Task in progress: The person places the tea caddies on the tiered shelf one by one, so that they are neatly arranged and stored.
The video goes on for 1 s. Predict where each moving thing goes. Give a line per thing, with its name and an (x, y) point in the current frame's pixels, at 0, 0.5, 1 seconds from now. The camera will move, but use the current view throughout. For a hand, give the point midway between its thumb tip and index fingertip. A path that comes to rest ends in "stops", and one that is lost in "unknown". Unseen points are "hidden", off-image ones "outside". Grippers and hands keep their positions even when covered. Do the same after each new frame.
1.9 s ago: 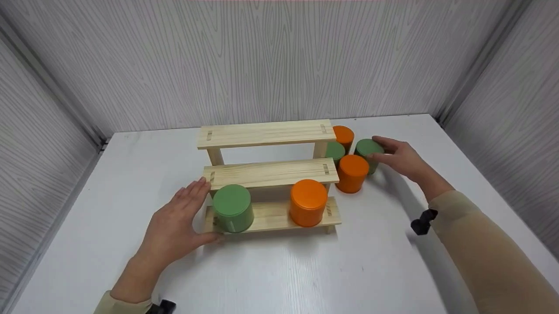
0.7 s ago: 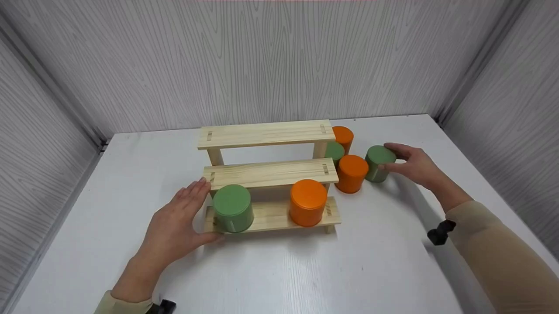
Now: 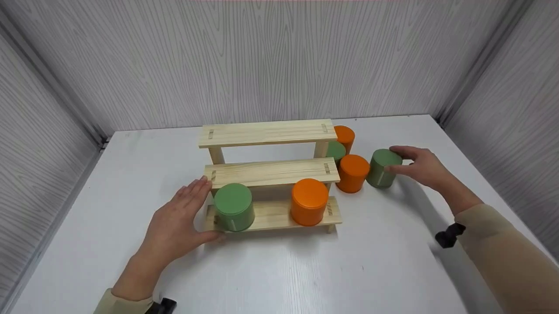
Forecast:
green tea caddy: (384, 168) (396, 160) (394, 147)
right hand: (383, 154) (396, 145) (396, 134)

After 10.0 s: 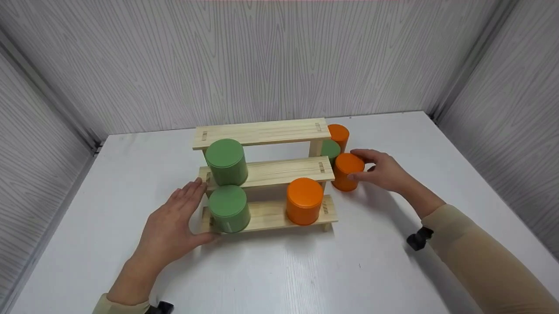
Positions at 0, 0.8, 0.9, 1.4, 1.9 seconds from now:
orange tea caddy: (348, 172) (358, 167) (361, 165) (367, 153) (354, 149)
right hand: (345, 160) (355, 153) (358, 150) (366, 139) (355, 135)

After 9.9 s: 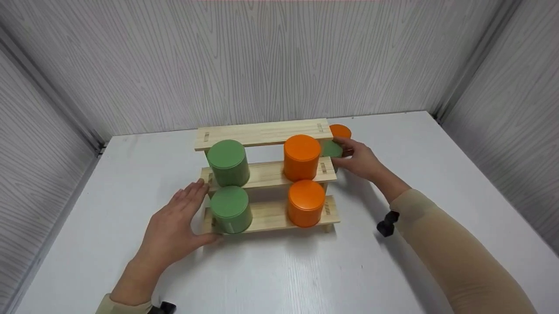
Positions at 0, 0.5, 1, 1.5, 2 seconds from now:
green tea caddy: (332, 153) (334, 156) (340, 161) (351, 156) (366, 137)
right hand: (328, 145) (330, 147) (338, 148) (350, 142) (363, 125)

